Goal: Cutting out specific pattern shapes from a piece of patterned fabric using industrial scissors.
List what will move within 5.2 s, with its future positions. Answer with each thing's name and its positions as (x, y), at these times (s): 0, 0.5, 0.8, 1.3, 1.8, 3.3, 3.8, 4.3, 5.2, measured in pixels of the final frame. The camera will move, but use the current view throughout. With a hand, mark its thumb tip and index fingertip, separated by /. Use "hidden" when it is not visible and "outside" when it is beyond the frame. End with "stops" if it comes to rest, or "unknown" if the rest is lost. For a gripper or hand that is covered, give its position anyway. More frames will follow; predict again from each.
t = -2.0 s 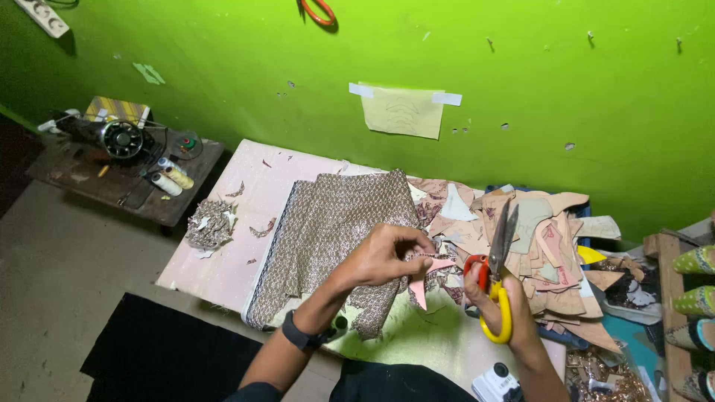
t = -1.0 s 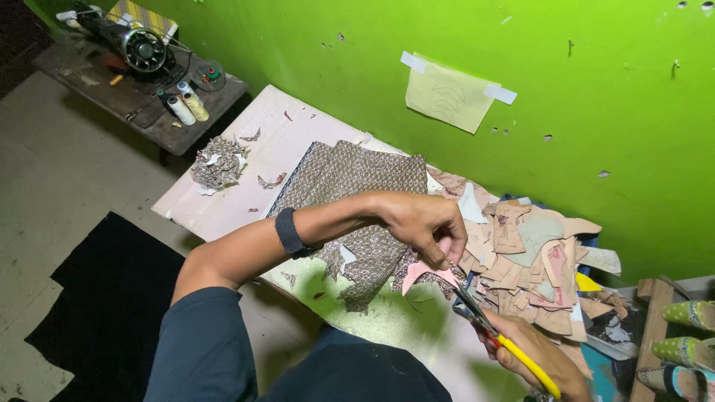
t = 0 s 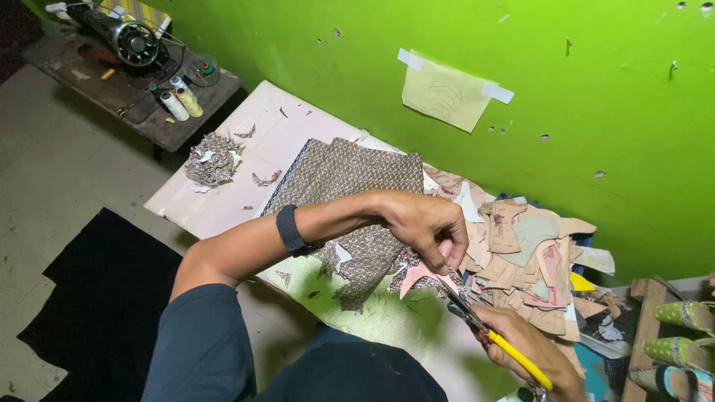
scissors with red and yellow handles: (476, 320) (475, 321) (473, 322) (471, 320) (470, 319) (469, 296) (466, 290) (448, 294) (441, 299)
pink pattern template with patterned fabric piece: (422, 275) (424, 275) (425, 277) (427, 279) (430, 282) (411, 230) (408, 231) (402, 220) (408, 231)
left hand: (439, 275)/(446, 273) (441, 275)/(448, 272) (441, 276)/(450, 276) (444, 282)/(453, 277) (446, 285)/(456, 284) (405, 218)/(407, 208) (400, 218)/(398, 210) (396, 207)/(395, 199) (405, 217)/(406, 210)
right hand: (495, 350)/(467, 320) (496, 350)/(493, 342) (493, 348)/(490, 340) (489, 350)/(487, 335) (495, 355)/(485, 335) (460, 320)/(463, 301) (451, 303)/(460, 295) (442, 313)/(448, 322) (460, 311)/(440, 334)

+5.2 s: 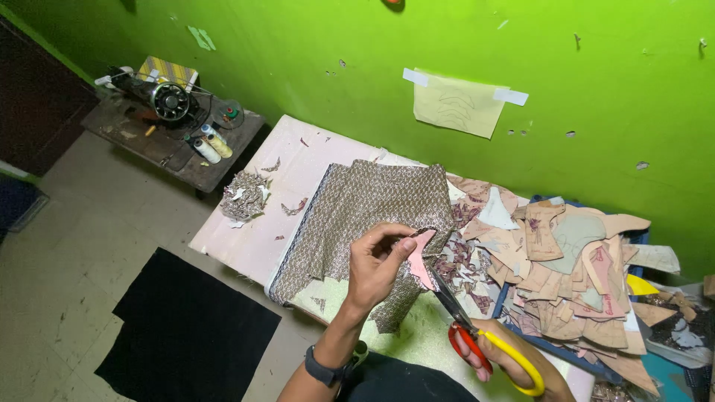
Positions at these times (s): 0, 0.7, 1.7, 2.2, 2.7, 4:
scissors with red and yellow handles: (465, 322) (455, 316) (461, 318) (467, 316) (478, 304) (485, 315)
right hand: (484, 335)/(470, 359) (463, 333)/(444, 334) (462, 335)/(451, 331) (479, 340)/(451, 335) (459, 326)/(485, 299) (486, 337)/(485, 343)

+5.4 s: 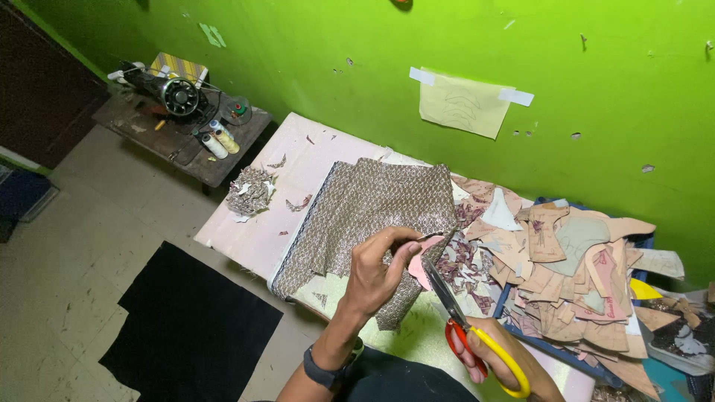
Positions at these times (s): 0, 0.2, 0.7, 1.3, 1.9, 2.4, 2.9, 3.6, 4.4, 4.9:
scissors with red and yellow handles: (459, 319) (456, 320) (456, 318) (457, 316) (450, 314) (453, 313) (493, 276) (527, 268) stops
pink pattern template with patterned fabric piece: (419, 260) (419, 260) (420, 255) (421, 258) (422, 250) (427, 255) (438, 263) (452, 276) (457, 281) (466, 284)
left hand: (417, 244)/(418, 236) (414, 244)/(414, 235) (412, 242)/(409, 231) (411, 242)/(408, 233) (406, 241)/(401, 234) (411, 248)/(406, 243) (423, 254)/(420, 251) (440, 275)/(441, 257) (447, 284)/(446, 271) (456, 289)/(460, 273)
right hand: (469, 329)/(471, 357) (463, 332)/(466, 357) (466, 336)/(459, 353) (467, 328)/(463, 350) (455, 328)/(448, 348) (458, 320)/(448, 341) (448, 290)/(463, 277) (473, 274)/(492, 264) (475, 268)/(495, 264) (474, 277)/(492, 273)

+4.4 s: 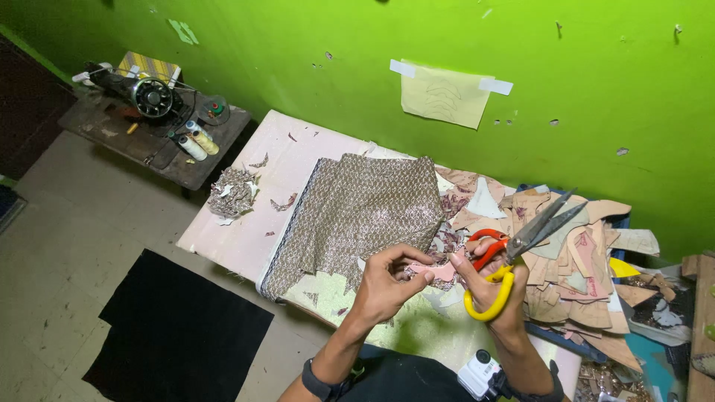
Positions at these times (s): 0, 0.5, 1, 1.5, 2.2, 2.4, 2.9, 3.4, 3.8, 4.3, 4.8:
scissors with red and yellow handles: (506, 256) (503, 260) (501, 261) (507, 258) (502, 261) (499, 262) (468, 298) (445, 296) stops
pink pattern template with patterned fabric piece: (439, 271) (448, 274) (443, 267) (447, 266) (441, 260) (439, 258) (404, 228) stops
left hand: (430, 275)/(428, 262) (439, 280)/(442, 264) (442, 280)/(441, 263) (444, 284)/(438, 261) (445, 278)/(442, 257) (445, 279)/(443, 255) (418, 243)/(405, 223) (422, 244)/(410, 227) stops
right hand: (457, 258)/(476, 253) (456, 267)/(473, 262) (457, 268)/(476, 262) (461, 265)/(479, 259) (456, 265)/(474, 261) (455, 265)/(473, 261) (456, 302)/(449, 295) (434, 300)/(433, 302) (438, 298)/(433, 302) (437, 298)/(439, 306) (440, 305)/(443, 313)

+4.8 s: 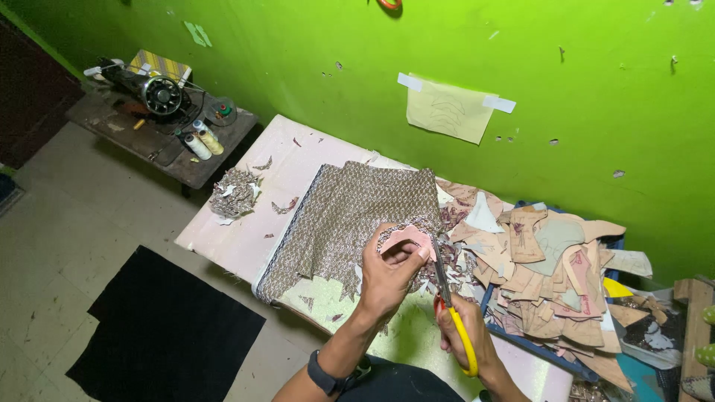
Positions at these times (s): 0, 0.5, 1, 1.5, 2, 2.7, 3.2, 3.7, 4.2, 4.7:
scissors with red and yellow handles: (448, 303) (449, 303) (450, 300) (450, 298) (451, 299) (456, 306) (461, 309) (459, 307) (457, 306) (478, 294)
pink pattern template with patterned fabric piece: (409, 236) (411, 239) (420, 243) (419, 241) (418, 246) (417, 249) (417, 252) (415, 251) (426, 261) (425, 267)
left hand: (423, 250)/(414, 235) (424, 257)/(414, 237) (433, 261)/(423, 241) (432, 259)/(421, 241) (431, 263)/(426, 245) (426, 272)/(425, 260) (426, 278)/(423, 262) (425, 259)/(423, 259) (433, 266)/(432, 268) (433, 271)/(429, 273)
right hand: (440, 312)/(441, 321) (441, 315)/(446, 321) (447, 312)/(438, 316) (442, 310)/(442, 317) (440, 307)/(446, 314) (455, 319)/(454, 328) (450, 320)/(461, 329) (448, 322)/(463, 327) (454, 319)/(453, 328) (468, 307)/(462, 305)

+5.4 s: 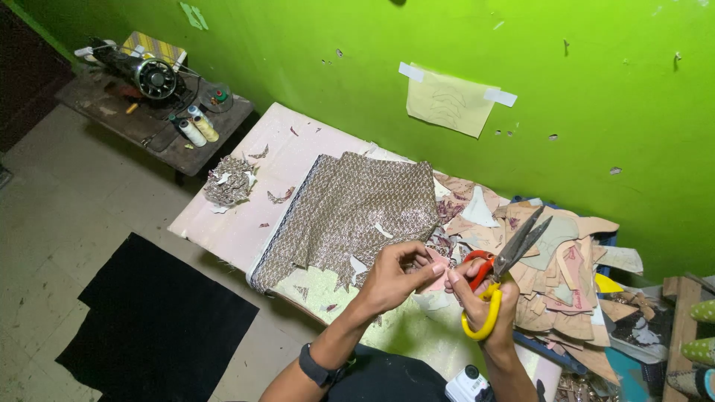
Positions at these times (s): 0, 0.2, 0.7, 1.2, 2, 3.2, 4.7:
scissors with red and yellow handles: (494, 271) (493, 271) (452, 304) (449, 302) (449, 300) (452, 302) (490, 277)
pink pattern template with patterned fabric piece: (438, 270) (437, 269) (425, 252) (425, 252) (425, 253) (424, 261) (439, 281)
left hand: (442, 269)/(436, 267) (439, 265)/(435, 264) (425, 250)/(424, 247) (426, 253)/(427, 250) (426, 252)/(426, 250) (427, 261)/(421, 261) (442, 282)/(438, 276)
right hand: (454, 276)/(468, 272) (453, 275)/(468, 273) (451, 321)/(442, 318) (452, 318)/(436, 319) (452, 313)/(442, 320) (447, 322)/(453, 322) (454, 282)/(468, 279)

